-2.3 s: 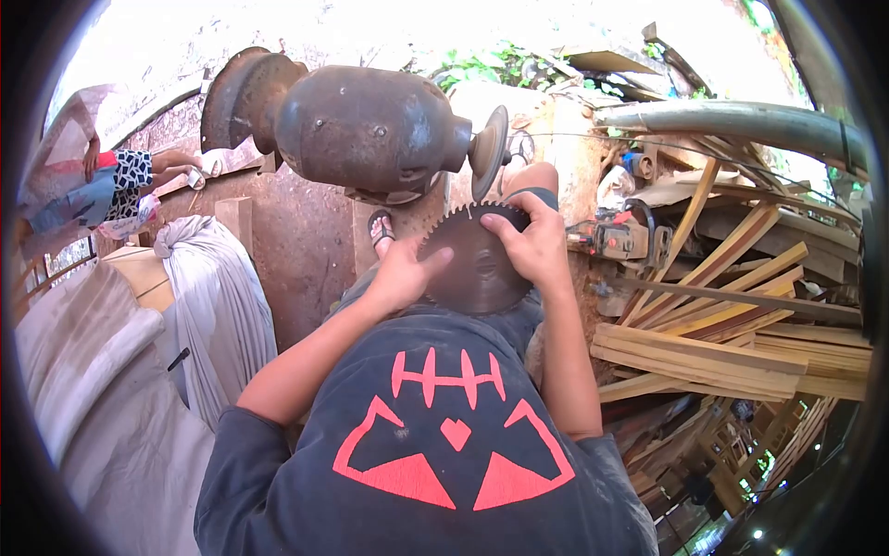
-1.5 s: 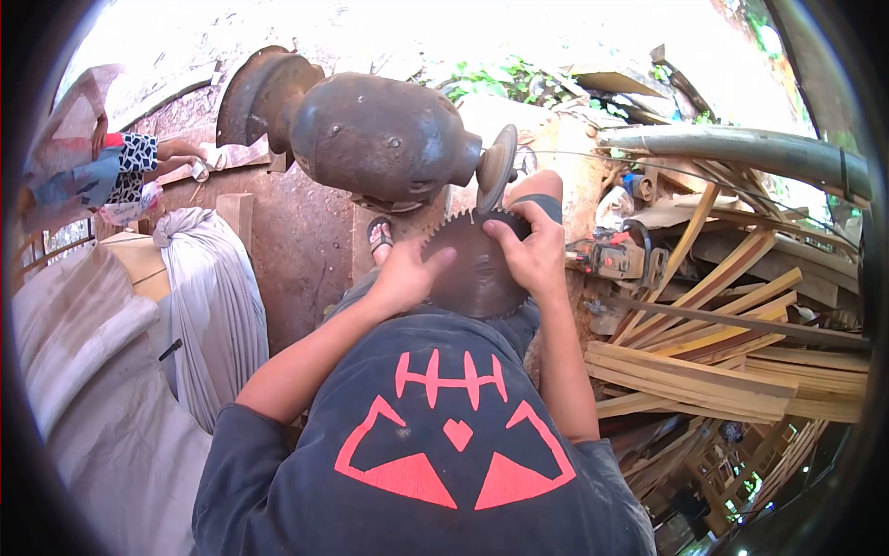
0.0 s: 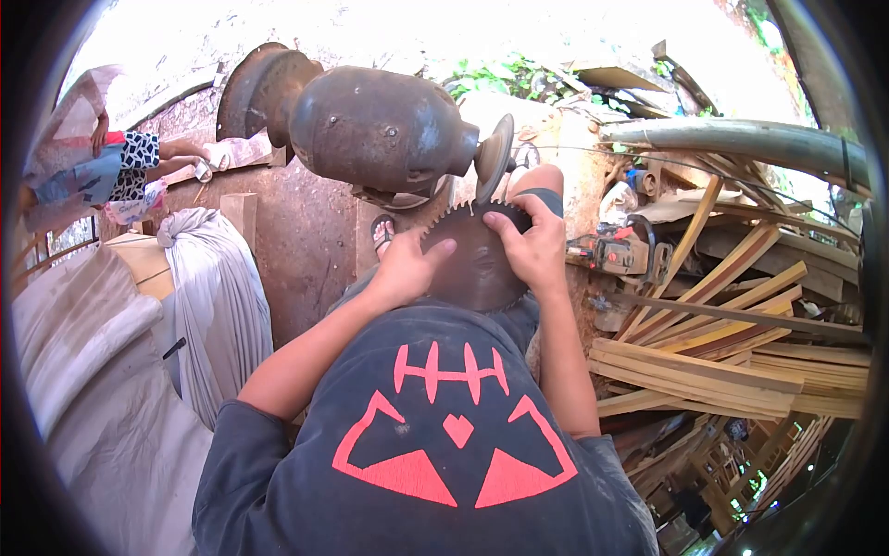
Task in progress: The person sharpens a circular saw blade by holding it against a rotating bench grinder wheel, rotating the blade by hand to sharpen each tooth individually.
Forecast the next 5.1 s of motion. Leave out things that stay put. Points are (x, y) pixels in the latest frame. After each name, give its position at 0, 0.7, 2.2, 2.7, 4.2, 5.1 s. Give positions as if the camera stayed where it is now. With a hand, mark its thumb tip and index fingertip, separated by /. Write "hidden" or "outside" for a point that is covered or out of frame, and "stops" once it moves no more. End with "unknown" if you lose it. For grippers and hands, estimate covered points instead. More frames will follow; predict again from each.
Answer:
dark circular saw blade: (478, 256) (481, 262) (477, 256) (478, 257) (478, 257) (481, 279)
left hand: (453, 242)/(438, 239) (455, 252)/(447, 249) (452, 249)/(443, 241) (452, 250)/(448, 246) (452, 248)/(442, 246) (457, 265)/(461, 252)
right hand: (491, 215)/(510, 206) (487, 221)/(506, 211) (490, 217)/(511, 212) (490, 219)/(512, 211) (490, 219)/(512, 212) (499, 247)/(523, 245)

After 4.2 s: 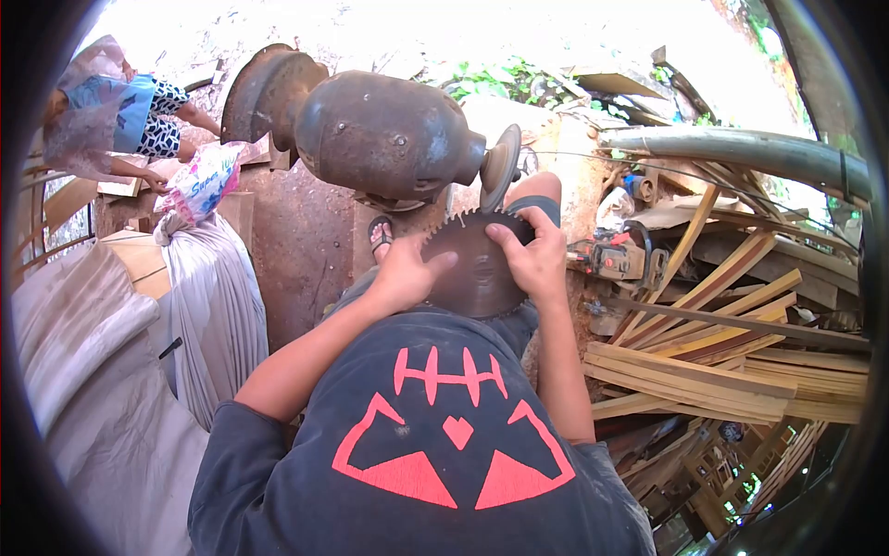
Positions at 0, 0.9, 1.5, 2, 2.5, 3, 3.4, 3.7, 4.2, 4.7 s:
dark circular saw blade: (479, 264) (483, 287) (481, 268) (480, 264) (480, 265) (480, 265) (481, 265) (482, 266) (480, 266) (476, 283)
left hand: (455, 255)/(444, 252) (458, 272)/(462, 259) (457, 256)/(453, 251) (462, 252)/(453, 246) (459, 249)/(450, 241) (459, 248)/(451, 241) (460, 248)/(451, 239) (460, 249)/(452, 238) (457, 252)/(450, 243) (462, 271)/(464, 259)
right hand: (492, 228)/(514, 220) (502, 255)/(525, 254) (502, 226)/(519, 226) (500, 223)/(518, 218) (501, 223)/(518, 220) (501, 225)/(518, 220) (501, 224)/(517, 222) (501, 225)/(518, 221) (500, 226)/(518, 222) (504, 258)/(521, 259)

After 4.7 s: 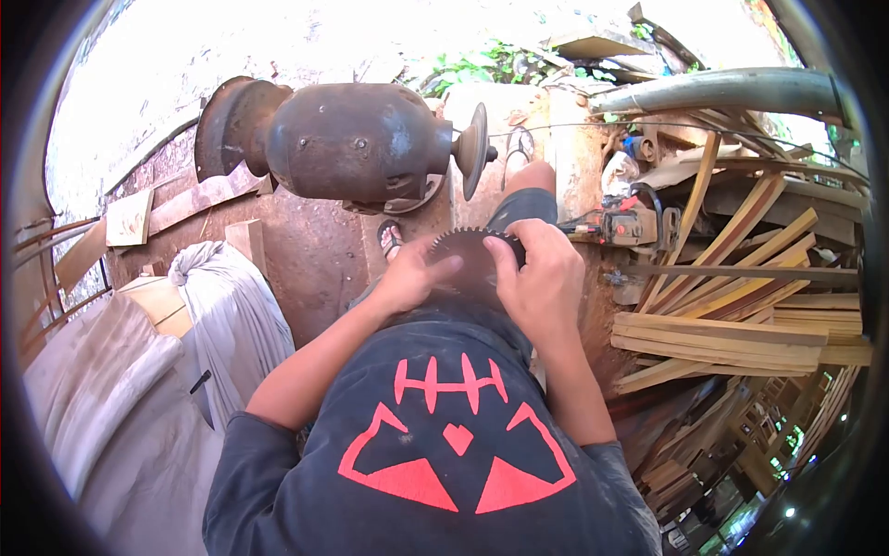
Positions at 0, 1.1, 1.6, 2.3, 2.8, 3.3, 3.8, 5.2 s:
dark circular saw blade: (474, 271) (478, 257) (480, 253) (478, 254) (478, 254) (478, 252) (477, 252) (476, 262)
left hand: (460, 261)/(462, 249) (452, 242)/(447, 241) (455, 236)/(442, 237) (453, 237)/(441, 235) (452, 236)/(437, 235) (452, 234)/(438, 236) (450, 237)/(443, 237) (452, 243)/(444, 246)
right hand: (494, 241)/(512, 239) (493, 209)/(511, 212) (493, 204)/(511, 211) (493, 204)/(509, 211) (494, 204)/(510, 210) (497, 203)/(511, 212) (495, 205)/(512, 212) (484, 215)/(501, 214)

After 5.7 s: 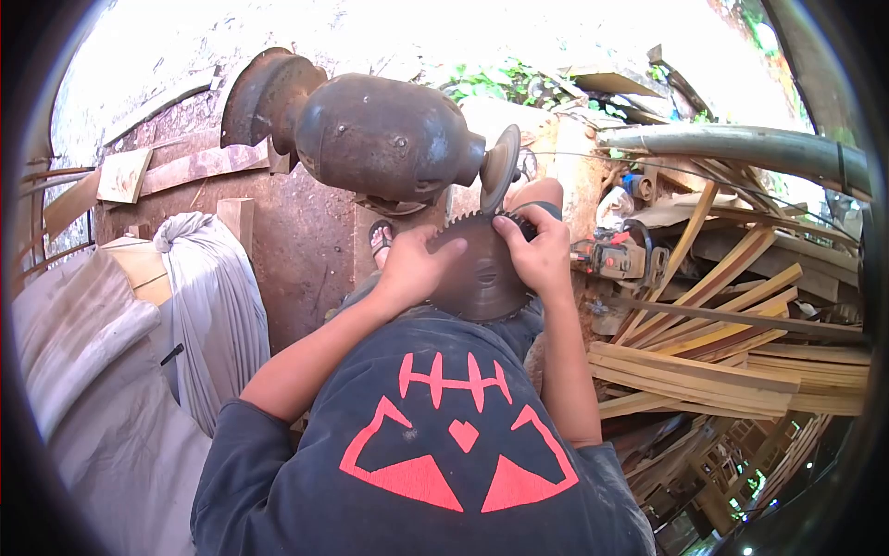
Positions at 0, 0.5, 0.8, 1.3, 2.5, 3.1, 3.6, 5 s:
left hand: (462, 243)/(446, 245) (462, 243)/(442, 247) (463, 241)/(441, 241) (461, 243)/(434, 230) (459, 242)/(433, 225) (457, 241)/(437, 228) (462, 258)/(454, 251) (464, 247)/(456, 244)

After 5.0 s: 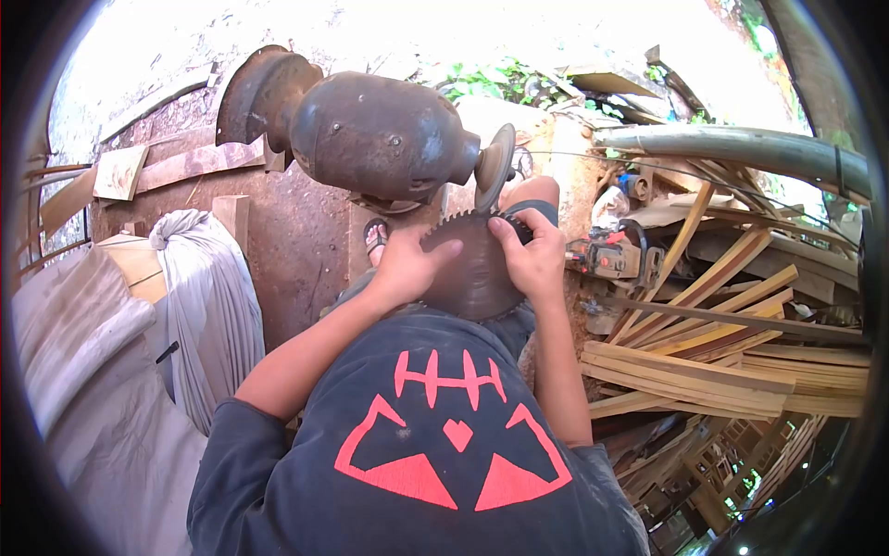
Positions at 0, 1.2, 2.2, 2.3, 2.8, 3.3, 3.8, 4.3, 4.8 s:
dark circular saw blade: (476, 267) (473, 266) (473, 265) (474, 265) (474, 286) (481, 286) (472, 273) stops
left hand: (457, 246)/(450, 242) (456, 244)/(445, 243) (454, 244)/(442, 244) (452, 244)/(440, 243) (456, 270)/(464, 259) (452, 265)/(465, 256) (454, 258)/(452, 254) (454, 247)/(452, 244) (453, 249)/(447, 245)
right hand: (492, 222)/(509, 221) (492, 222)/(509, 223) (494, 222)/(508, 224) (493, 222)/(508, 223) (501, 254)/(517, 262) (508, 251)/(525, 253) (496, 227)/(506, 231) (497, 216)/(509, 221) (497, 217)/(508, 223)

